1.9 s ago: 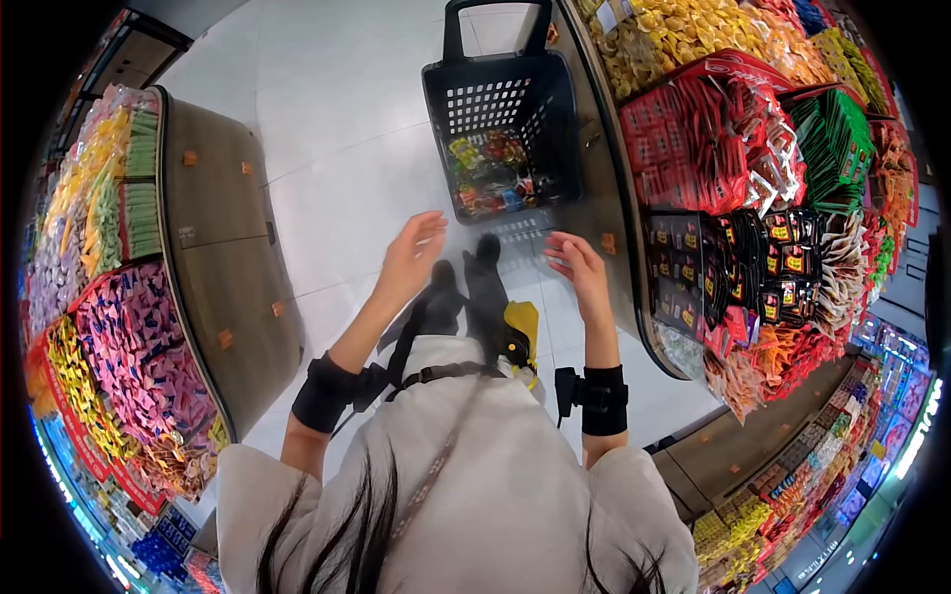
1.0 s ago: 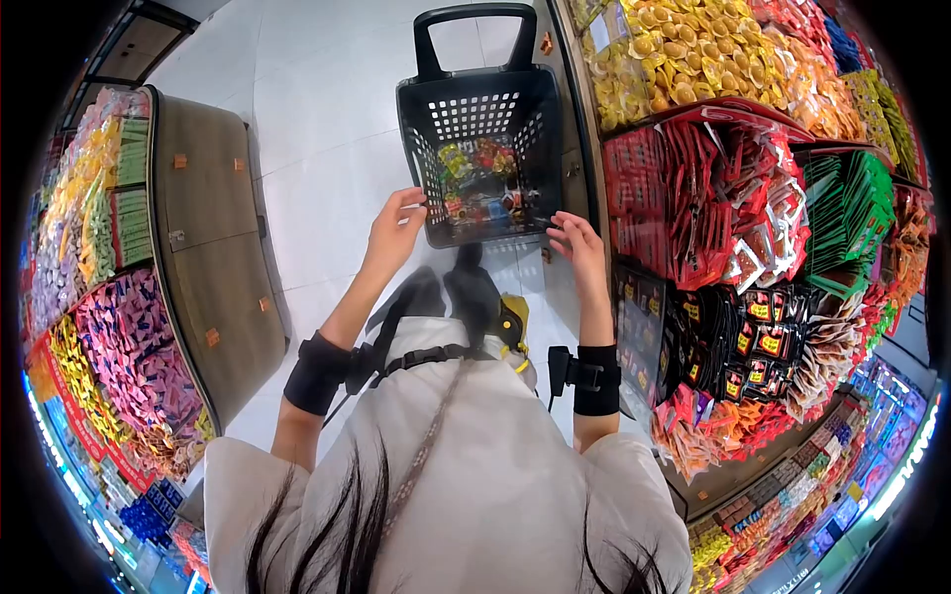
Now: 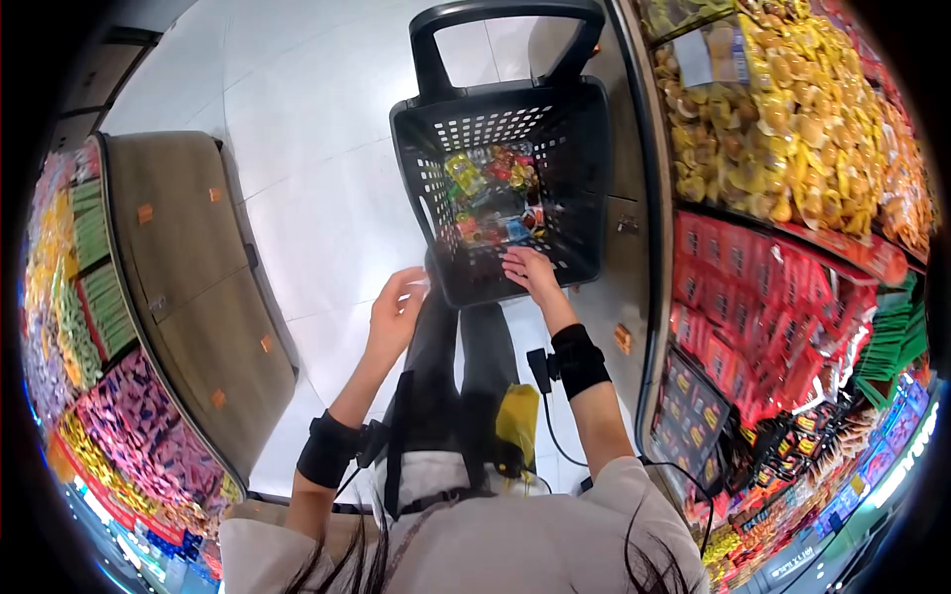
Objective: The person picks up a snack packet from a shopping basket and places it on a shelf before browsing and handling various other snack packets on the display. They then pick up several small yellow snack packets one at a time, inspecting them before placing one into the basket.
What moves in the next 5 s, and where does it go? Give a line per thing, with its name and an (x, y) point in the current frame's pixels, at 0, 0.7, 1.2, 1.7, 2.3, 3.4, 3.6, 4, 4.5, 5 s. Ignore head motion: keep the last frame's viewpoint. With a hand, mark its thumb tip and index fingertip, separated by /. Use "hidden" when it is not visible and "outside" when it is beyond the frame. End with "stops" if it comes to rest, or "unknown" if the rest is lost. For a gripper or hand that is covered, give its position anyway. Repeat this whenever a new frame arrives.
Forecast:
yellow chicken jerky snack packet: (465, 174) (465, 174) (465, 174) (465, 171) (485, 175) outside outside outside outside outside
left hand: (418, 289)/(419, 270) (439, 170)/(442, 158) (440, 144)/(442, 130) (460, 148)/(459, 132) (465, 183)/(471, 165) outside outside outside outside outside
right hand: (519, 248)/(509, 248) (497, 190)/(495, 191) (487, 185)/(486, 188) (474, 181)/(474, 185) (493, 185)/(494, 185) outside outside outside outside outside

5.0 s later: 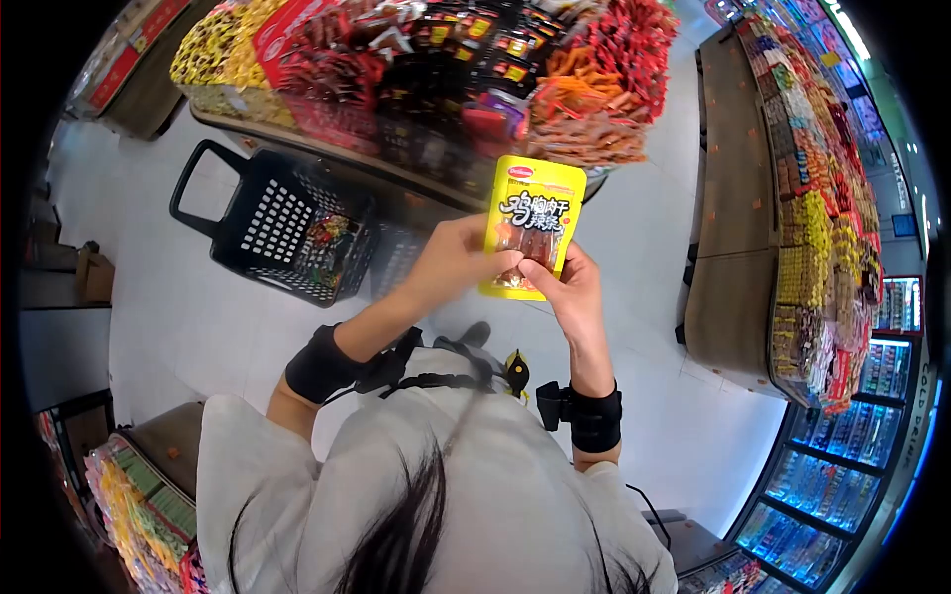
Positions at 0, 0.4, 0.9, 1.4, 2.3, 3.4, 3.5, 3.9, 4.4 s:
yellow chicken jerky snack packet: (532, 227) (687, 263) (768, 229) (786, 192) (793, 131) (752, 35) (751, 30) (739, 16) outside
left hand: (514, 255)/(517, 235) (666, 281)/(665, 265) (754, 236)/(753, 230) (781, 193)/(776, 191) (787, 126)/(784, 126) (750, 36)/(746, 35) (748, 32)/(745, 31) (737, 18)/(734, 17) outside
right hand: (524, 260)/(525, 239) (668, 283)/(667, 269) (751, 245)/(750, 239) (777, 202)/(775, 198) (791, 135)/(788, 131) (751, 39)/(749, 37) (750, 34)/(748, 33) (738, 19)/(735, 18) outside

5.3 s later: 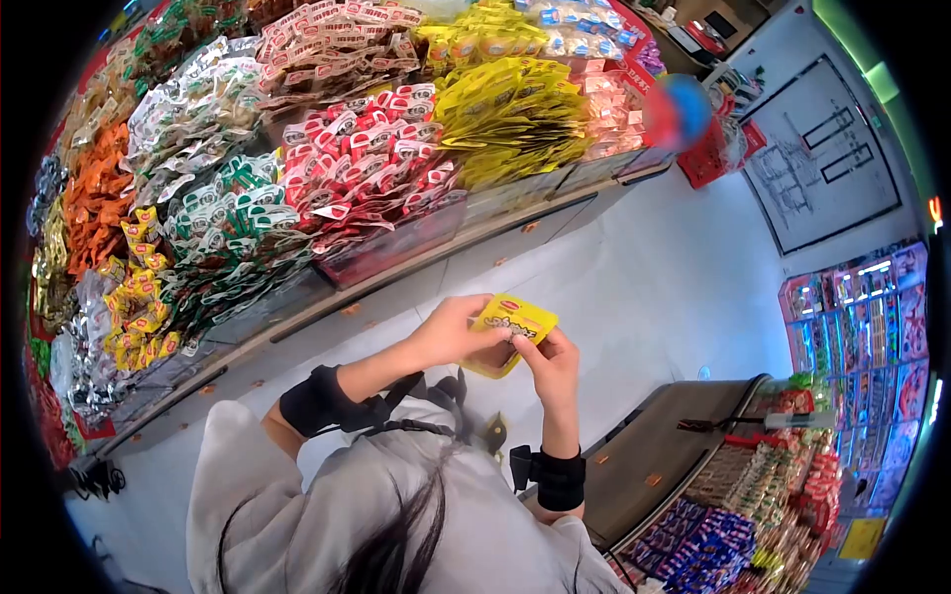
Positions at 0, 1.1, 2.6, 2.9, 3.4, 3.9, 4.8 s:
yellow chicken jerky snack packet: (505, 333) (554, 134) (557, 85) (552, 86) (548, 87) hidden hidden
left hand: (507, 334)/(509, 314) (528, 139)/(525, 134) (534, 92)/(533, 90) (536, 92)/(535, 90) (540, 95)/(539, 92) (547, 87)/(540, 75) unknown
right hand: (517, 339)/(518, 320) (565, 141)/(564, 134) (579, 83)/(576, 80) (572, 87)/(570, 84) (559, 89)/(556, 87) (593, 83)/(590, 65) (590, 85)/(575, 65)

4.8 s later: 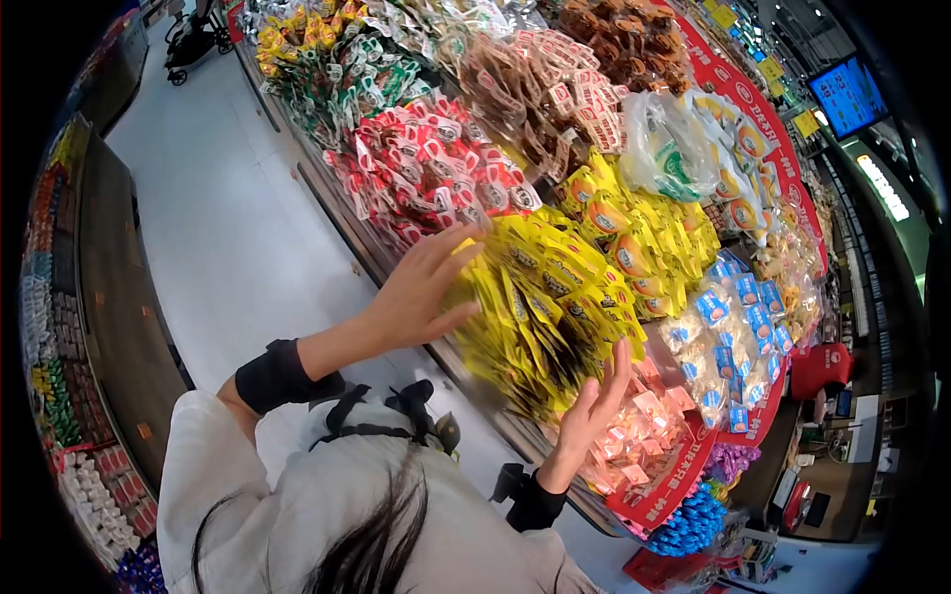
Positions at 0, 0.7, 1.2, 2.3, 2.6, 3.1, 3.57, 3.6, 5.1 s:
right hand: (594, 374)/(622, 345) (268, 262)/(284, 222) (189, 200)/(194, 171) (171, 73)/(177, 64) (162, 60)/(169, 51) (173, 43)/(184, 36) (201, 30)/(210, 23) (204, 30)/(213, 23) (243, 14)/(250, 9)

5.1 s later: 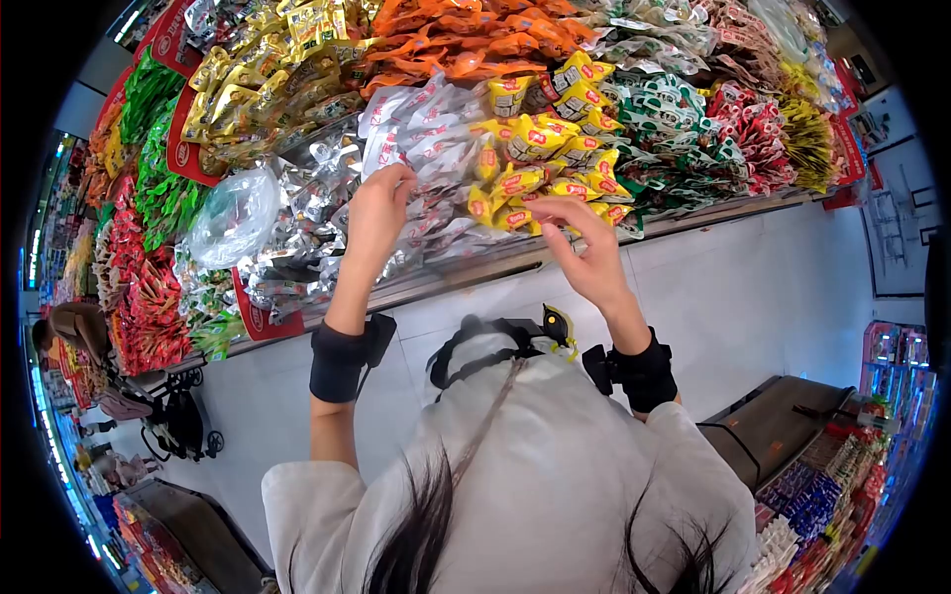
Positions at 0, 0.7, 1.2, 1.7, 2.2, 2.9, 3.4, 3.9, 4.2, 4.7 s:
left hand: (411, 184)/(409, 178) (433, 186)/(424, 181) (438, 189)/(432, 183) (438, 192)/(431, 184) (446, 228)/(446, 207) (456, 232)/(459, 214) (612, 242)/(621, 224) (708, 257)/(714, 239) (701, 215)/(705, 200) (718, 147)/(724, 133)
right hand: (549, 226)/(536, 207) (552, 233)/(541, 214) (565, 242)/(556, 222) (572, 250)/(564, 230) (556, 258)/(553, 241) (556, 253)/(553, 236) (694, 259)/(691, 243) (748, 266)/(746, 253) (752, 219)/(749, 207) (774, 159)/(770, 149)

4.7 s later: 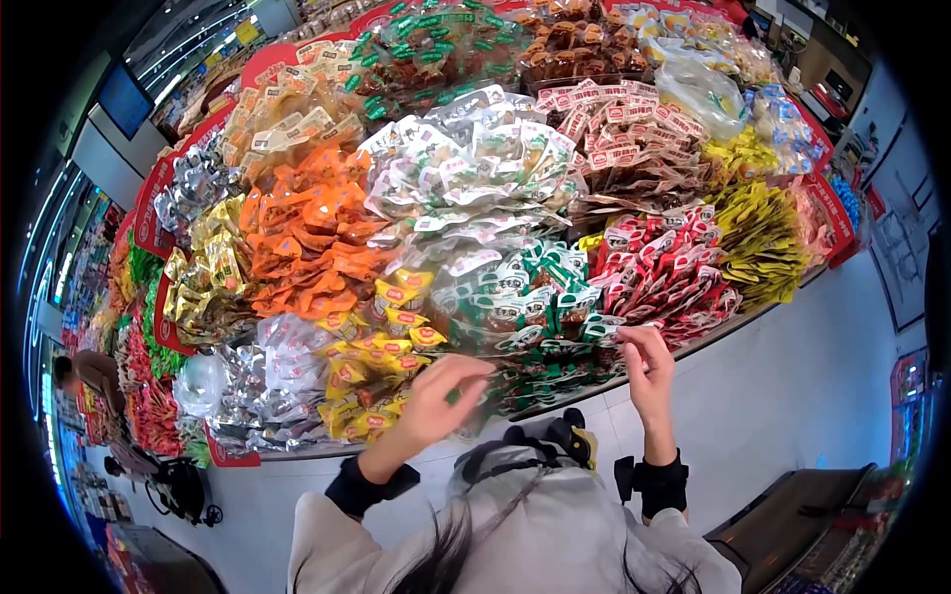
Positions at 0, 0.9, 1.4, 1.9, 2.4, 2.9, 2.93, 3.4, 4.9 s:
white and green clear-window snack packet: hidden (438, 150) (438, 124) (440, 110) (588, 187) (584, 217) (584, 223) (593, 225) (442, 160)
left hand: (482, 382)/(487, 365) (433, 154)/(431, 138) (426, 101)/(421, 94) (419, 87)/(419, 84) (556, 153)/(551, 150) (560, 189)/(555, 183) (562, 192)/(558, 186) (560, 196)/(560, 192) (429, 141)/(439, 135)
right hand: (628, 345)/(621, 332) (648, 288)/(641, 276) (655, 291)/(648, 279) (658, 292)/(649, 280) (614, 220)/(592, 194) (599, 242)/(601, 241) (601, 245)/(602, 244) (601, 260)/(583, 252) (607, 292)/(587, 284)

